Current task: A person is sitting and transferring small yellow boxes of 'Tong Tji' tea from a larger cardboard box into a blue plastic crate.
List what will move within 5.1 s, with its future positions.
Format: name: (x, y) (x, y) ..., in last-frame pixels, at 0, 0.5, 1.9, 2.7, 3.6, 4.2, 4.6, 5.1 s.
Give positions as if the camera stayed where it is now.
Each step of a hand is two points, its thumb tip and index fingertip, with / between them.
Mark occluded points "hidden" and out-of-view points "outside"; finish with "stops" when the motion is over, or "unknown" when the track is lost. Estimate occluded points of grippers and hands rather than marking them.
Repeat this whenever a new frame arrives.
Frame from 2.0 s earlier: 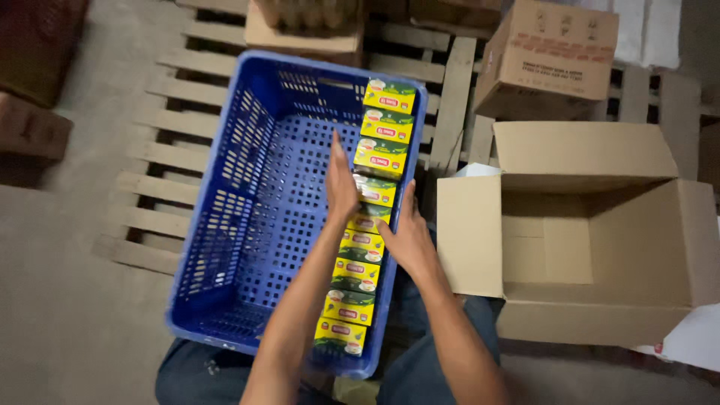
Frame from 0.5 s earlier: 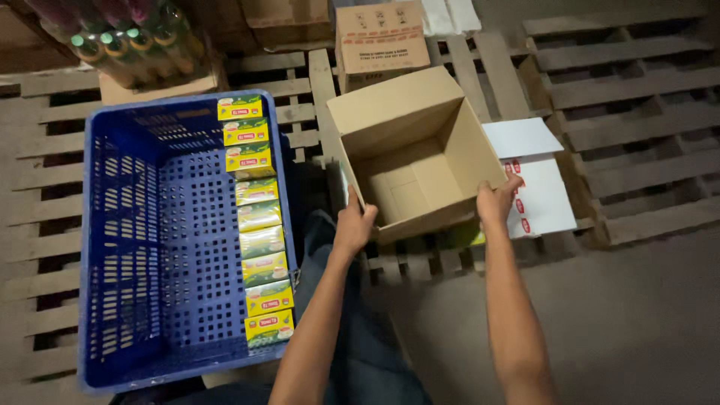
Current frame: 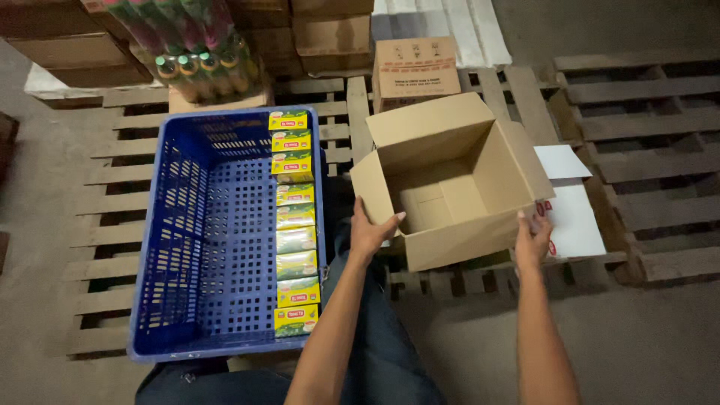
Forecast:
empty brown cardboard box: (450, 183) (444, 190) (457, 155) (189, 150) outside (103, 284) (112, 287) (84, 282)
left hand: (401, 216)/(356, 198) (379, 211)/(337, 199) (401, 220)/(399, 205) (225, 284)/(200, 284) (68, 359)/(52, 375) (164, 323)/(152, 336) (177, 320)/(164, 331) (183, 291)/(136, 280)
right hand: (520, 212)/(537, 216) (539, 233)/(556, 227) (477, 211)/(481, 213) (258, 193)/(296, 173) (135, 367)/(124, 331) (146, 358)/(145, 329) (148, 355)/(147, 326) (154, 344)/(158, 309)

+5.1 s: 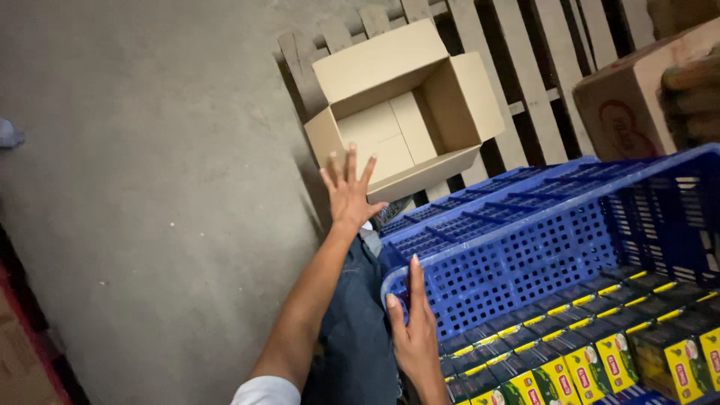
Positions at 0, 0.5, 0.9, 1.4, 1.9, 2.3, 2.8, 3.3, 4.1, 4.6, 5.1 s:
left hand: (388, 206)/(374, 154) (459, 167)/(455, 128) (328, 183)/(330, 154) (475, 256)/(489, 226) outside outside/(572, 387) outside outside outside/(593, 402) outside outside
right hand: (393, 298)/(415, 260) (439, 291)/(475, 260) (356, 245)/(367, 211) (541, 371)/(551, 350) outside outside outside outside outside outside outside

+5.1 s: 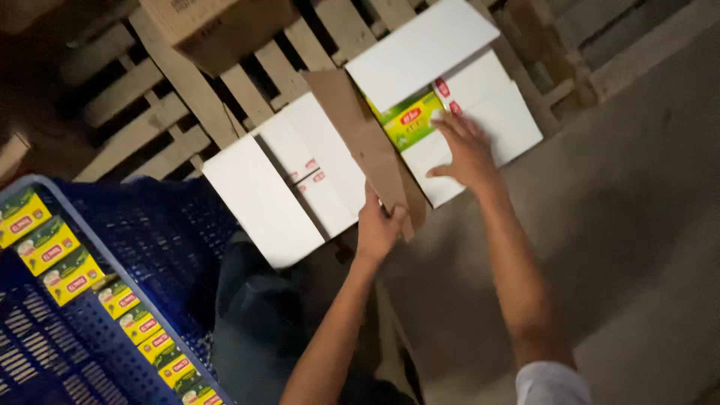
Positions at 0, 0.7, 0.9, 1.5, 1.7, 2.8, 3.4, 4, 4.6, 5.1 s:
white carton of tea boxes: (433, 110) (438, 122) (447, 138) (488, 219) (488, 216) (510, 232) (600, 216) (317, 135) (240, 199) (250, 231)
left hand: (395, 206)/(373, 171) (399, 201)/(394, 214) (409, 217)/(403, 236) (444, 289)/(439, 305) (443, 275)/(421, 248) (429, 214)/(421, 214) (452, 199)/(450, 188) (123, 106)/(133, 135) (128, 217)/(137, 220) (84, 258)/(130, 255)
right hand: (431, 175)/(431, 124) (496, 190)/(497, 195) (507, 218)/(501, 218) (521, 282)/(525, 269) (553, 242)/(624, 237) (665, 262)/(677, 277) outside (711, 257)/(645, 231) (437, 298)/(435, 282) (554, 381)/(473, 358)

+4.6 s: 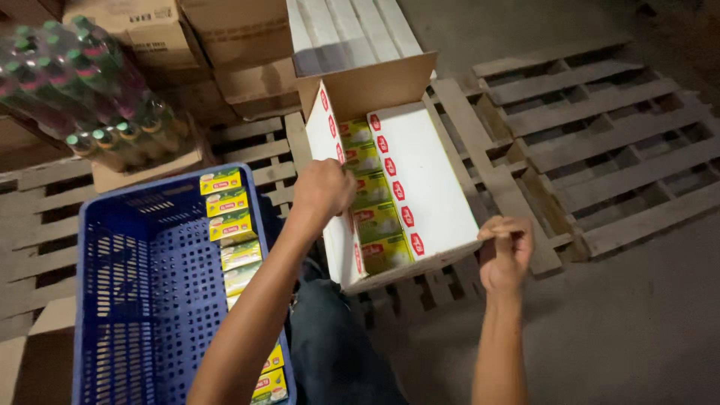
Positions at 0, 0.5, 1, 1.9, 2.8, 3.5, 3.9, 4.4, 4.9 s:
white carton of tea boxes: (394, 189) (400, 200) (393, 209) (401, 221) (401, 208) stops
left hand: (347, 176)/(336, 185) (337, 178)/(334, 195) (300, 223)/(276, 202) (344, 227)/(320, 200) (379, 255)/(342, 222) (346, 253)/(320, 230) (342, 255)/(326, 224) (343, 252)/(329, 221) (344, 253)/(309, 226)
right hand: (502, 229)/(498, 234) (557, 287)/(512, 287) (458, 290)/(461, 267) (423, 248)/(432, 230) (338, 131)/(360, 126) (398, 192)/(406, 165) (437, 173)/(424, 142) (452, 180)/(468, 167) (445, 180)/(441, 187)

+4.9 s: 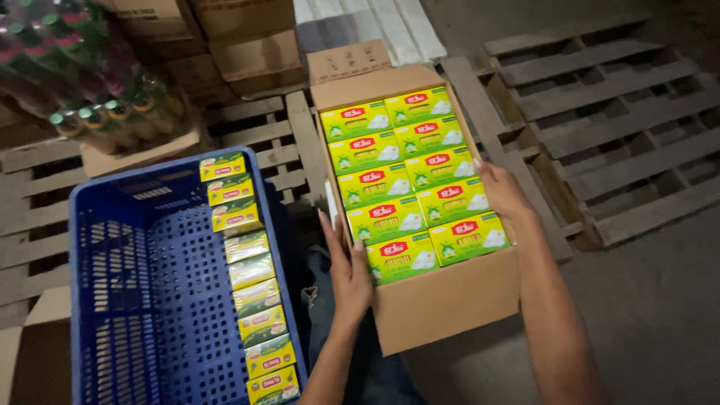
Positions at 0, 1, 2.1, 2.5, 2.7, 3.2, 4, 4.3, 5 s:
yellow-green tea box: (453, 201) (453, 201) (453, 201) (453, 201) (452, 204) (468, 191) (185, 320) (176, 320) (196, 222)
left hand: (357, 245)/(319, 216) (345, 260)/(339, 239) (369, 260)/(374, 241) (369, 260)/(375, 240) (369, 259)/(374, 240) (371, 263)/(374, 243) (205, 341)/(165, 315) (181, 350)/(152, 330) (185, 353)/(163, 331)
right hand: (467, 166)/(460, 173) (463, 215)/(458, 194) (468, 229)/(447, 181) (469, 228)/(446, 182) (479, 222)/(440, 186) (492, 211)/(464, 158) (241, 317)/(209, 270) (219, 322)/(194, 285) (232, 223)/(204, 209)

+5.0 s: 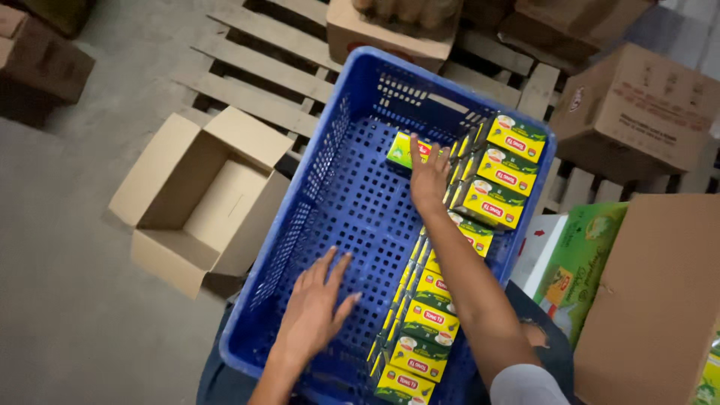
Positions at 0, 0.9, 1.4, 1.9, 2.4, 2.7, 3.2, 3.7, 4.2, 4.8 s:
yellow-green tea box: (413, 152) (425, 139) (403, 131) (426, 136) (428, 137) (427, 138) (428, 136) (425, 136) (423, 133) (443, 158)
left hand: (358, 295)/(349, 255) (360, 311)/(350, 271) (359, 322)/(351, 279) (357, 322)/(348, 280) (353, 317)/(344, 275) (354, 322)/(344, 278) (352, 323)/(343, 281) (350, 323)/(341, 281) (352, 320)/(342, 279) (341, 315)/(336, 282)
right hand: (427, 170)/(414, 137) (423, 148)/(423, 125) (400, 147)/(396, 123) (422, 152)/(398, 124) (428, 155)/(398, 123) (423, 153)/(402, 127) (424, 171)/(410, 125) (411, 170)/(418, 128) (414, 151)/(425, 128) outside

